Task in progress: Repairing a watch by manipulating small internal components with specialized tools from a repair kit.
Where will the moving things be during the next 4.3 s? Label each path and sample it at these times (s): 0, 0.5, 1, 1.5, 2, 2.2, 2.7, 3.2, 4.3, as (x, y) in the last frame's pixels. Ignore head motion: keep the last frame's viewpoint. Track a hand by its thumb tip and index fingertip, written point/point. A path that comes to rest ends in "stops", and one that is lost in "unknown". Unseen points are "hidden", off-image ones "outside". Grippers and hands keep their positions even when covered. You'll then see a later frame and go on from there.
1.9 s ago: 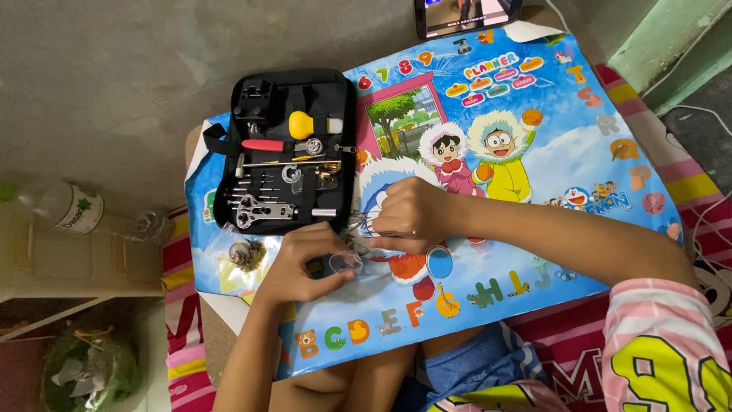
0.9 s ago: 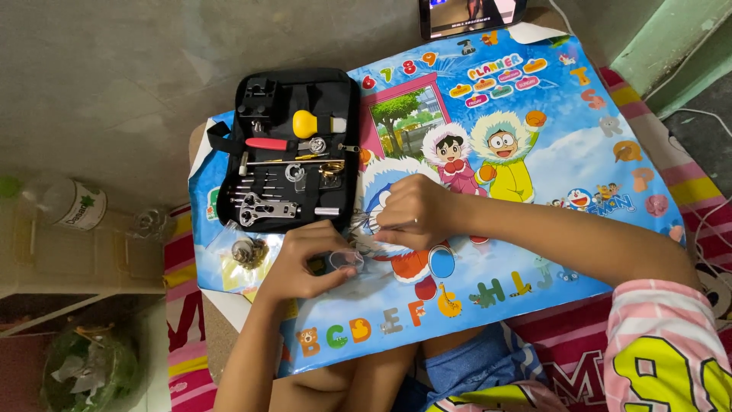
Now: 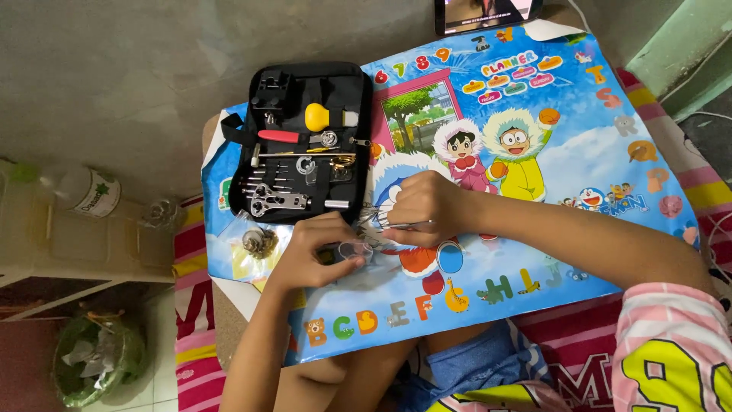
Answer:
metal tweezers: (400, 225) (399, 222) (399, 218) (396, 210) (397, 212) (396, 212) (403, 202) (417, 195) (402, 208)
right hand: (382, 232)/(407, 227) (382, 230)/(406, 226) (380, 223)/(409, 222) (380, 213)/(409, 215) (380, 215)/(406, 217) (379, 214)/(405, 216) (384, 201)/(412, 210) (387, 203)/(410, 224) (384, 214)/(422, 210)

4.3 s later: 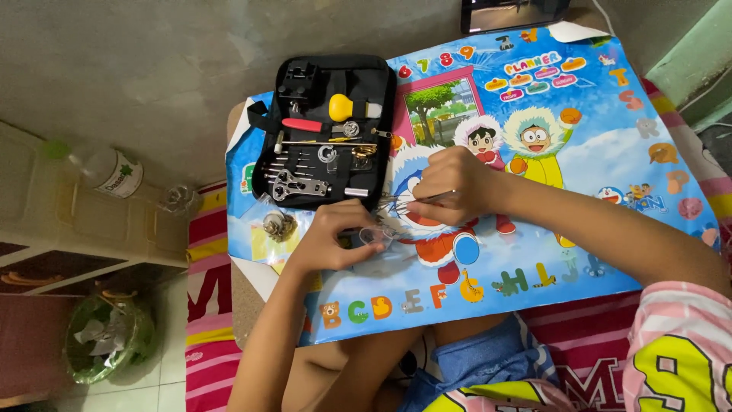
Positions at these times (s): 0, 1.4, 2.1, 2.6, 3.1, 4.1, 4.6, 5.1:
metal tweezers: (423, 199) (436, 209) (417, 268) (422, 243) (431, 202) (417, 189) (420, 183) (428, 165)
right hand: (405, 203)/(442, 202) (404, 213)/(438, 232) (404, 287)/(445, 271) (400, 252)/(442, 252) (401, 205)/(430, 226) (401, 192)/(434, 195) (400, 189)/(433, 196) (406, 176)/(430, 203)

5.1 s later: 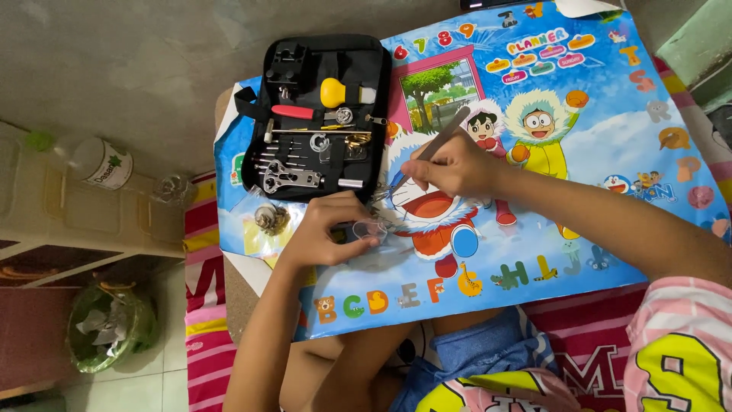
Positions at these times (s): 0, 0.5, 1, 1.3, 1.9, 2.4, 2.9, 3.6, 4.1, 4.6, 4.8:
metal tweezers: (426, 154) (421, 180) (437, 184) (432, 185) (426, 169) (408, 170) (411, 166) (422, 144) (416, 183) (414, 161) (405, 173)
right hand: (402, 166)/(428, 194) (391, 199)/(427, 215) (425, 203)/(459, 202) (420, 204)/(461, 196) (397, 189)/(427, 208) (392, 179)/(422, 178) (394, 175)/(422, 182) (404, 151)/(433, 176) (394, 199)/(423, 222) (392, 165)/(414, 181) (383, 180)/(396, 190)

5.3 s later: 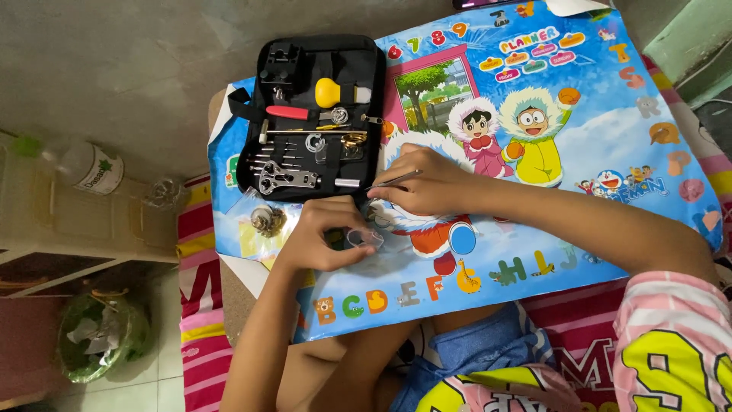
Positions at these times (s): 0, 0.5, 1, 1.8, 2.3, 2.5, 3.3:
metal tweezers: (392, 182) (397, 168) (384, 170) (368, 182) (373, 171) (383, 164) (400, 178)
right hand: (367, 187)/(386, 199) (375, 170)/(408, 182) (363, 177)/(394, 189) (347, 189)/(356, 192) (352, 182)/(372, 190) (360, 177)/(376, 186) (379, 186)/(399, 180)

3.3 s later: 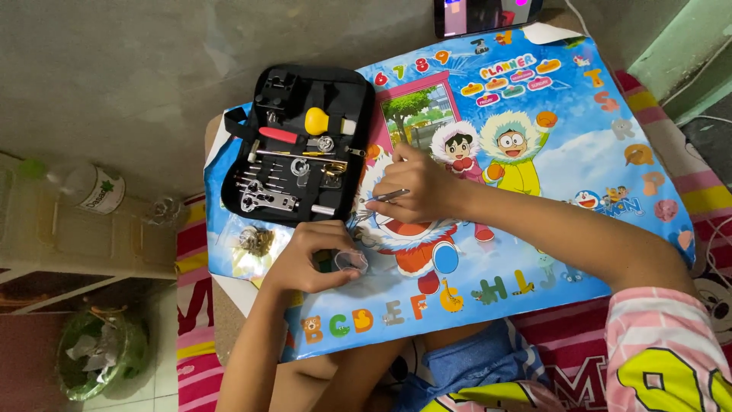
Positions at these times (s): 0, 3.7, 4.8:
small clear round plastic container: (350, 262) hidden (388, 284)
left hand: (362, 273)/(358, 263) outside (375, 288)/(382, 258)

